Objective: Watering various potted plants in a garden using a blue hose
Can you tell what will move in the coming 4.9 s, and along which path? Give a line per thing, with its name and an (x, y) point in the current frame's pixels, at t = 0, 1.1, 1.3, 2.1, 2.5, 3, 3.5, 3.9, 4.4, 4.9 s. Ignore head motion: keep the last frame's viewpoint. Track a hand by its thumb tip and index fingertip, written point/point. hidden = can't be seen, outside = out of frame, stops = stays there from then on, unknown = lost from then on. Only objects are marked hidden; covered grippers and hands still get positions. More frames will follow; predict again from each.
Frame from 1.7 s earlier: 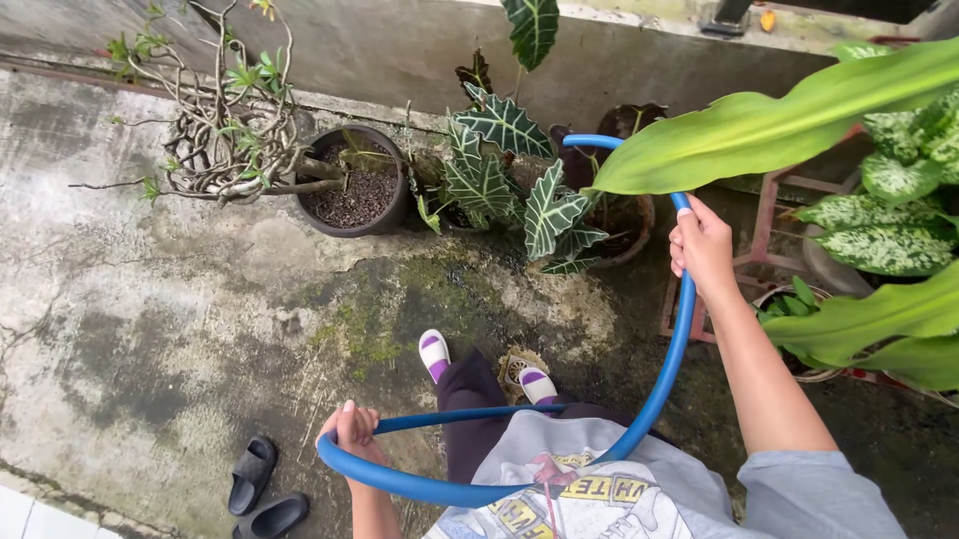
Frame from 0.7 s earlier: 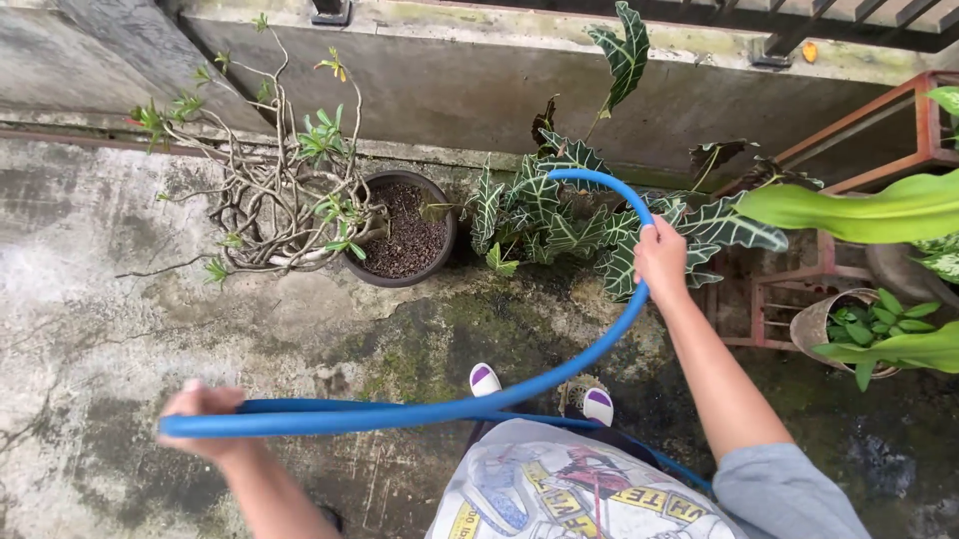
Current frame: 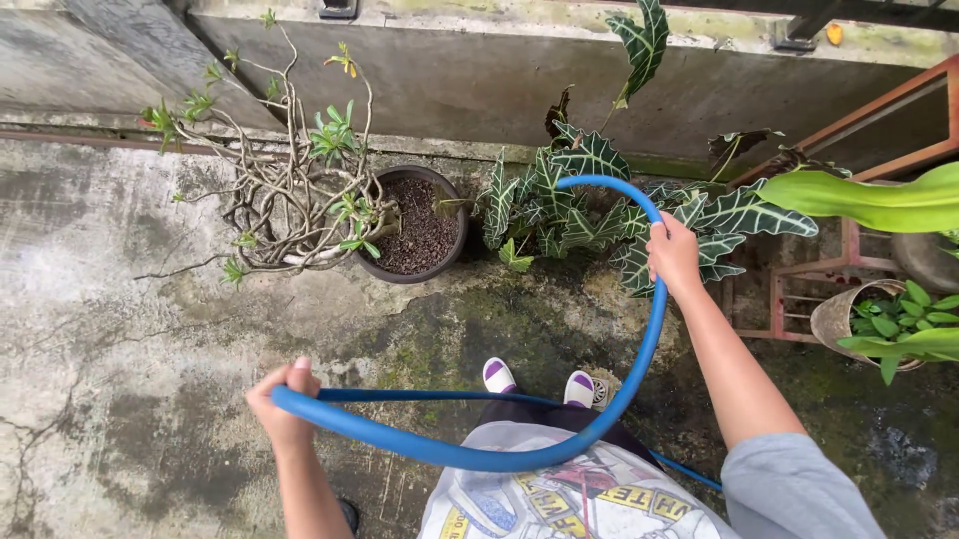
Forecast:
blue garden hose: (547, 457) (577, 376) (582, 390) (604, 424) (617, 419) (577, 392) (512, 344) (520, 340) (535, 363) (546, 380)
left hand: (305, 362)/(304, 401) (354, 375)/(355, 399) (367, 355)/(367, 380) (413, 343)/(405, 374) (406, 350)/(399, 380) (353, 365)/(355, 387) (283, 407)/(300, 438) (285, 403)/(300, 437) (296, 400)/(308, 435) (293, 400)/(311, 433)
right hand: (658, 224)/(651, 209) (640, 156)/(637, 152) (626, 164)/(622, 161) (639, 166)/(638, 154) (683, 158)/(677, 150) (652, 163)/(652, 157) (652, 158)/(651, 160) (672, 145)/(672, 149) (672, 182)/(669, 181) (669, 191)/(668, 185)

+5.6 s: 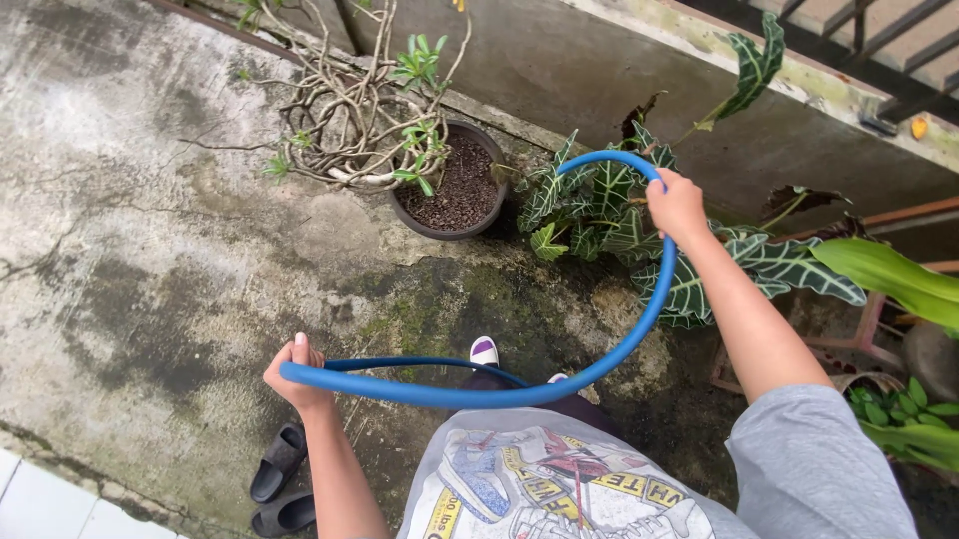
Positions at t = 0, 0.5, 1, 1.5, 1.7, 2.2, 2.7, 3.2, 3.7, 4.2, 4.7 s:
blue garden hose: (539, 394) (494, 397) (481, 375) (450, 362) (472, 363) (532, 313) (538, 272) (534, 271) (533, 259) (536, 253) (541, 255)
left hand: (298, 336)/(306, 373) (259, 402)/(275, 437) (244, 417)/(267, 449) (225, 451)/(250, 481) (283, 437)/(306, 459) (362, 349)/(385, 375) (390, 340)/(418, 359) (390, 340)/(420, 358) (383, 341)/(411, 358) (379, 329)/(406, 350) (375, 324)/(400, 345)
right hand: (653, 186)/(647, 179) (524, 119)/(523, 106) (495, 97)/(489, 87) (543, 155)/(539, 153) (536, 159)/(532, 159) (532, 126)/(530, 127) (512, 108)/(507, 113) (495, 106)/(493, 109) (501, 101)/(500, 103) (516, 89)/(512, 91) (498, 91)/(496, 96)

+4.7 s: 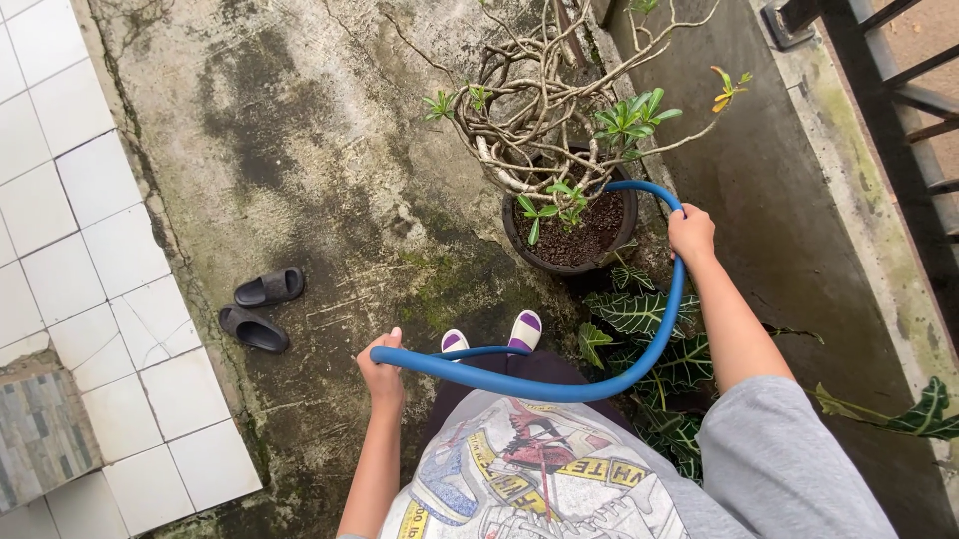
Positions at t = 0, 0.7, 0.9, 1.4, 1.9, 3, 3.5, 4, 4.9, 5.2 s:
blue garden hose: (569, 394) (546, 372) (548, 371) (560, 373) (548, 358) (428, 321) (310, 312) (317, 362) (514, 378) (510, 378)
left hand: (394, 328)/(398, 363) (379, 340)/(382, 373) (381, 340)/(383, 373) (389, 332)/(387, 367) (362, 336)/(366, 357) (187, 432)/(197, 432) unknown
right hand: (676, 213)/(671, 211) (661, 190)/(653, 194) (673, 196)/(664, 201) (689, 222)/(684, 220) (686, 233)/(680, 235) (646, 184)/(636, 192) (588, 211)/(584, 212) (641, 228)/(637, 232) (692, 215)/(677, 222) (690, 215)/(676, 220)

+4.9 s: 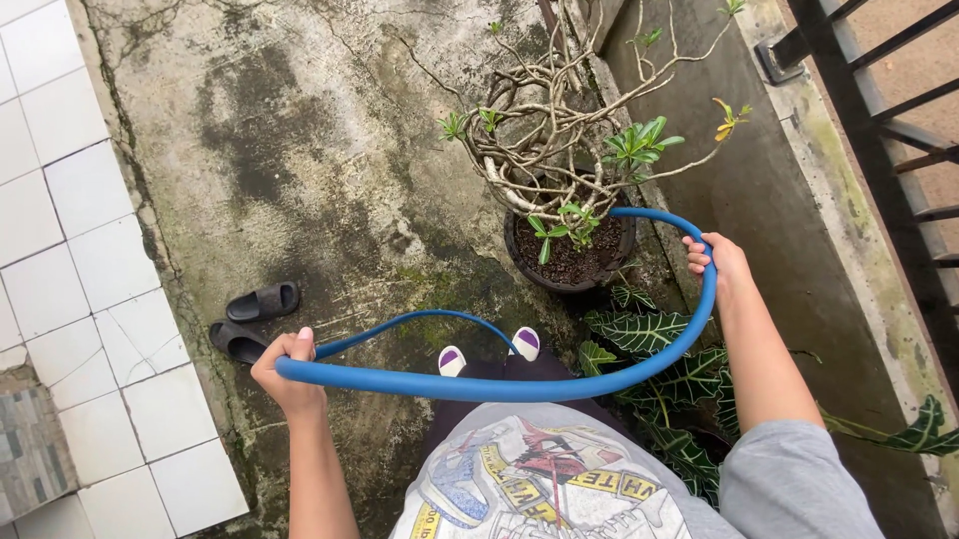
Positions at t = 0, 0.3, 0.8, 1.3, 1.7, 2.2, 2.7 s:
blue garden hose: (532, 391) (528, 391) (542, 399) (542, 393) (530, 406) (573, 478) (542, 452)
left hand: (306, 329)/(303, 369) (307, 322)/(303, 364) (330, 320)/(324, 364) (322, 336)/(317, 379) (308, 353)/(306, 396) (301, 363)/(302, 405) (263, 400)/(271, 442)
right hand: (698, 233)/(685, 240) (698, 233)/(683, 238) (695, 245)/(682, 251) (707, 263)/(693, 269) (686, 269)/(675, 277) (722, 222)/(698, 226) (618, 161)/(605, 170)

